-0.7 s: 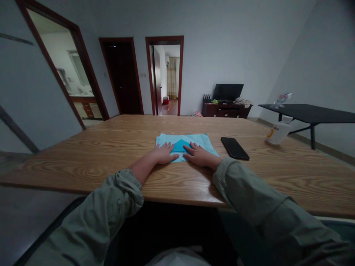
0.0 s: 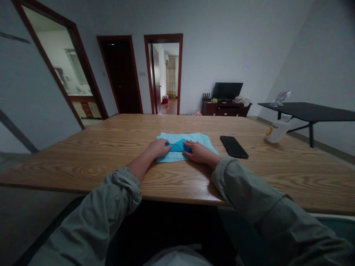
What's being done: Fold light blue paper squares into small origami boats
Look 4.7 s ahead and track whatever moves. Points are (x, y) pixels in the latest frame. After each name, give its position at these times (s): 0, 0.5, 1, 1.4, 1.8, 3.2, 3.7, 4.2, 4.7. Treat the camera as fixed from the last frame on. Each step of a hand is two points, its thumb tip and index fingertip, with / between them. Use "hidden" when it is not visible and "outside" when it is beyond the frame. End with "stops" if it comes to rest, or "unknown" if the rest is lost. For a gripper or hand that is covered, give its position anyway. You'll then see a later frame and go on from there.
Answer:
bright blue folded paper boat: (180, 146) (179, 146) (180, 140) (182, 124) (183, 128) (180, 135) (184, 134) (182, 141) (182, 150)
left hand: (172, 146)/(170, 145) (174, 151)/(167, 147) (174, 134)/(170, 132) (186, 136)/(182, 130) (185, 136)/(182, 129) (177, 138)/(176, 128) (178, 136)/(180, 127) (170, 137)/(176, 132) (171, 148)/(174, 145)
right hand: (184, 153)/(183, 142) (182, 154)/(181, 145) (183, 149)/(181, 138) (183, 137)/(178, 135) (181, 140)/(180, 134) (186, 139)/(182, 129) (186, 134)/(186, 129) (192, 137)/(189, 132) (190, 150)/(188, 140)

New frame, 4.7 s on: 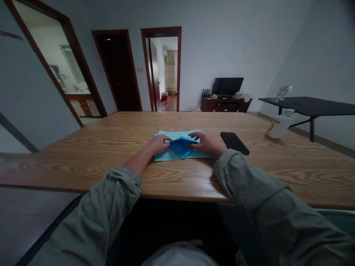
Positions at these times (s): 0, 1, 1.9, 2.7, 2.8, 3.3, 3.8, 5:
bright blue folded paper boat: (181, 146) (182, 148) (181, 148) (178, 151) (179, 150) (182, 141) (177, 125) (186, 132)
left hand: (170, 144)/(173, 141) (175, 156)/(180, 151) (174, 143)/(175, 142) (180, 146)/(176, 142) (182, 144)/(178, 140) (182, 133)/(182, 132) (175, 123)/(175, 122) (181, 140)/(182, 134)
right hand: (189, 145)/(188, 136) (192, 154)/(186, 148) (188, 144)/(183, 138) (184, 147)/(182, 140) (185, 146)/(183, 137) (190, 132)/(190, 127) (183, 133)/(183, 131) (189, 135)/(187, 130)

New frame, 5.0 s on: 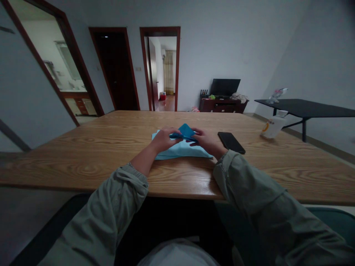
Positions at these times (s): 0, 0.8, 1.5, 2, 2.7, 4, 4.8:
bright blue folded paper boat: (185, 132) (186, 140) (185, 138) (184, 136) (184, 137) (184, 133) (184, 133)
left hand: (181, 140)/(182, 134) (182, 138)/(179, 128) (181, 130)/(179, 135) (184, 134)/(183, 136) (184, 132)/(182, 136) (185, 135)/(183, 127) (179, 130)/(181, 126)
right hand: (189, 136)/(186, 131) (187, 134)/(186, 138) (189, 132)/(187, 134) (189, 131)/(187, 135) (188, 132)/(188, 133) (185, 139)/(185, 124) (192, 133)/(188, 125)

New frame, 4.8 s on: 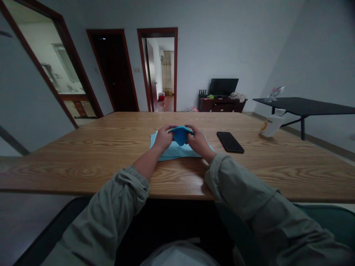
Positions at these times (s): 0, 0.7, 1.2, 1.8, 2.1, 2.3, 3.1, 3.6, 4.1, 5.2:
bright blue folded paper boat: (180, 134) (180, 133) (179, 138) (178, 141) (178, 144) (178, 146) stops
left hand: (176, 132)/(177, 127) (178, 135)/(175, 125) (178, 142)/(179, 136) (177, 142)/(179, 139) (174, 143)/(176, 140) (170, 145)/(173, 142) (171, 145)/(178, 137) (175, 148)/(175, 147) stops
right hand: (188, 134)/(184, 126) (188, 132)/(185, 124) (185, 140)/(182, 138) (181, 141)/(179, 136) (185, 140)/(182, 137) (189, 142)/(186, 140) (187, 142)/(182, 139) (185, 148)/(185, 146) stops

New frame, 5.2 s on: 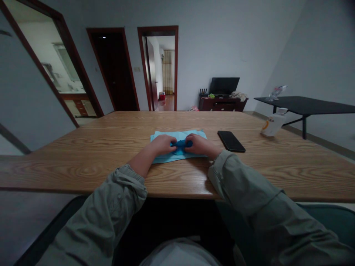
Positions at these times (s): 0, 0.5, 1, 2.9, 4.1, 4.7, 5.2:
bright blue folded paper boat: (181, 146) (179, 146) (180, 146) (185, 133) (130, 131) stops
creased light blue paper sheet: (179, 136) (179, 136) (179, 136) (179, 136) (182, 144) stops
left hand: (176, 148)/(176, 146) (174, 151)/(175, 139) (169, 147)/(170, 139) (174, 138)/(173, 136) (163, 149)/(165, 138) (163, 150)/(165, 143) (164, 148)/(164, 143)
right hand: (185, 149)/(186, 145) (186, 144)/(184, 139) (192, 136)/(188, 130) (185, 146)/(185, 140) (202, 123)/(201, 123) (203, 127)/(203, 129) (198, 138)/(199, 139)

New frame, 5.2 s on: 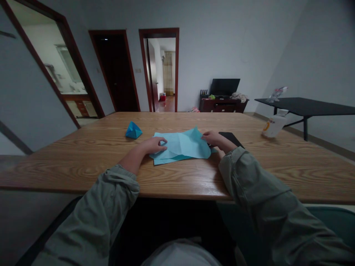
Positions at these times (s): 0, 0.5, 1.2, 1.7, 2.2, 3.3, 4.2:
creased light blue paper sheet: (181, 144) (179, 121) (180, 128) (185, 123) (180, 125) (183, 130) (181, 133)
left hand: (166, 148)/(167, 143) (168, 128)/(163, 121) (159, 125)/(158, 124) (160, 124)/(161, 122) (154, 122)/(156, 119) (171, 118)/(175, 120) (173, 132)/(171, 127)
right hand: (200, 138)/(202, 139) (205, 118)/(202, 118) (214, 114)/(200, 117) (219, 111)/(204, 112) (203, 125)/(199, 123) (186, 123)/(184, 121) (191, 132)/(190, 132)

